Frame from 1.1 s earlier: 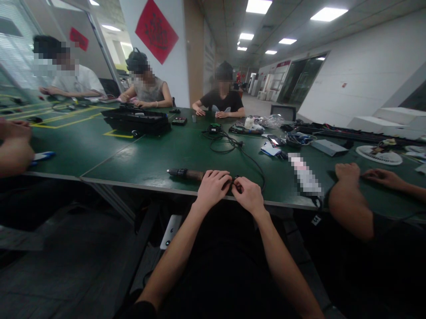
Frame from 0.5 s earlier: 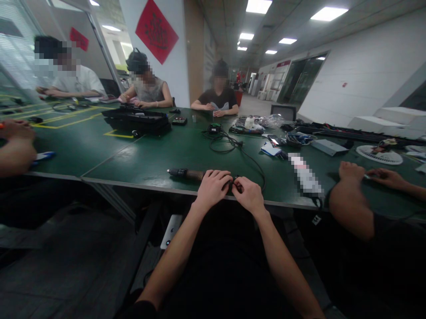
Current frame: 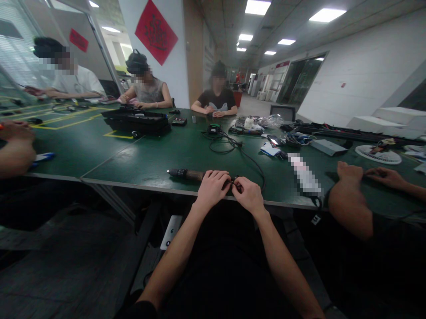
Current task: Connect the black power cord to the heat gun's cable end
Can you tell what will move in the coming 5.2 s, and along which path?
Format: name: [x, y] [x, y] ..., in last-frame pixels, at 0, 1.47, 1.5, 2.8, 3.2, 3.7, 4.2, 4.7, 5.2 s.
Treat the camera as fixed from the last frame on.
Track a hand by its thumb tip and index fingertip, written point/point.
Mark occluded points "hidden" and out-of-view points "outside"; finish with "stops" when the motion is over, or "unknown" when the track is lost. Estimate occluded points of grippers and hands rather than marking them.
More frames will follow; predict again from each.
black and brown heat gun: [198, 176] [198, 176] [198, 176] [197, 155] [197, 150] [199, 148] [205, 148] [207, 146] [210, 145]
black power cord with adapter: [241, 151] [241, 152] [241, 152] [240, 138] [239, 135] [239, 139] [239, 138] [241, 139] [244, 142]
left hand: [229, 183]/[231, 180] [229, 183]/[232, 180] [229, 183]/[232, 180] [220, 161]/[221, 160] [220, 154]/[221, 152] [220, 154]/[222, 152] [225, 153]/[228, 150] [224, 155]/[227, 150] [224, 156]/[228, 151]
right hand: [235, 185]/[235, 187] [235, 185]/[235, 187] [235, 185]/[235, 187] [232, 154]/[231, 155] [227, 153]/[226, 154] [227, 157]/[227, 158] [229, 153]/[231, 153] [231, 152]/[232, 154] [233, 153]/[231, 153]

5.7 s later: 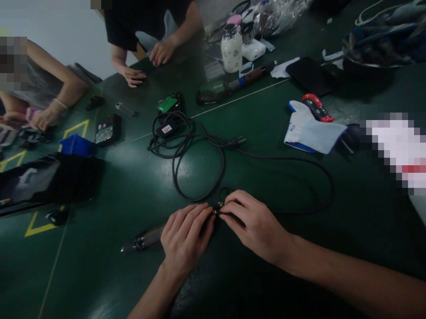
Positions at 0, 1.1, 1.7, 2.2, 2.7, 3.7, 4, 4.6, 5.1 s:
left hand: [209, 217]/[213, 208] [209, 217]/[212, 209] [209, 217]/[214, 208] [210, 223]/[215, 213] stops

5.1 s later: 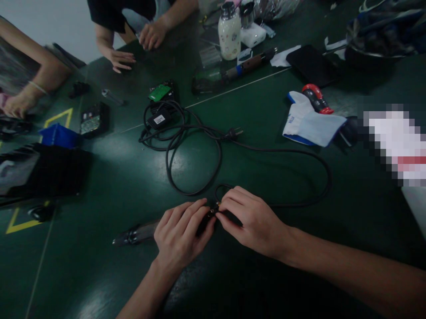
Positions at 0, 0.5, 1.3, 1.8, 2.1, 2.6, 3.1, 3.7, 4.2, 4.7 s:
black and brown heat gun: [158, 229] [158, 228] [158, 229] [158, 230] [158, 230] [158, 229] [156, 230] [150, 232] stops
black power cord with adapter: [236, 144] [236, 143] [236, 143] [236, 143] [236, 144] [236, 144] [233, 146] [219, 150] stops

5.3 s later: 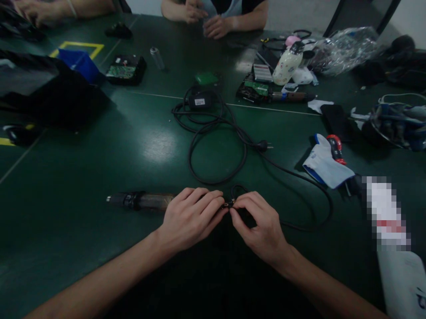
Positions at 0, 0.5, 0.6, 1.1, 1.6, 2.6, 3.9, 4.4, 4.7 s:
black and brown heat gun: [164, 202] [164, 202] [164, 202] [163, 202] [164, 203] [164, 202] [72, 175] [37, 187] [45, 191]
black power cord with adapter: [260, 155] [260, 155] [260, 154] [260, 154] [261, 154] [261, 154] [254, 154] [240, 155] [241, 155]
left hand: [222, 210]/[223, 201] [221, 210]/[225, 200] [221, 209]/[224, 201] [222, 209]/[223, 202] [222, 211]/[224, 201] [222, 210]/[229, 201] [134, 150]/[127, 145] [97, 142]/[84, 140] [116, 148]/[103, 142]
right hand: [234, 209]/[233, 211] [234, 209]/[232, 211] [234, 209]/[233, 211] [234, 210]/[232, 211] [234, 209]/[232, 211] [233, 210]/[231, 210] [244, 210]/[235, 209] [243, 208]/[235, 208] [241, 212]/[231, 210]

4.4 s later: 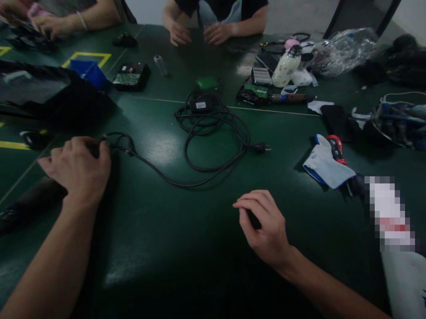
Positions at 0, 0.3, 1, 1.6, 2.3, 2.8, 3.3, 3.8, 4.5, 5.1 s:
black and brown heat gun: [51, 188] [58, 191] [153, 191] [158, 193] [154, 191] [150, 188] [151, 187] [150, 187] [158, 181] [159, 180]
black power cord with adapter: [240, 156] [242, 156] [249, 157] [250, 158] [252, 156] [260, 152] stops
left hand: [105, 145]/[92, 144] [122, 150]/[110, 145] [222, 222]/[220, 222] [224, 218]/[220, 216] [206, 217]/[218, 216] [193, 207]/[201, 215] [188, 204]/[198, 212] [189, 205]/[198, 213] [200, 195]/[208, 189] [207, 191]/[211, 181]
right hand: [243, 208]/[235, 207] [240, 211]/[231, 209] [241, 209]/[233, 208] [237, 221]/[227, 216] [214, 250]/[219, 232] [245, 219]/[235, 223] [232, 219]/[223, 216] [232, 213]/[226, 211] [288, 195]/[285, 195] [232, 209]/[228, 209]

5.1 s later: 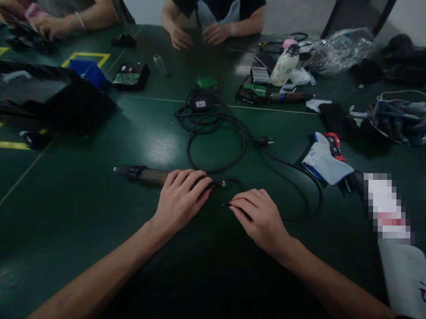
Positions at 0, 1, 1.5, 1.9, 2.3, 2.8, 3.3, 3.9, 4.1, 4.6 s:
black and brown heat gun: [161, 177] [164, 196] stops
left hand: [208, 188]/[212, 178] [214, 211]/[218, 197] stops

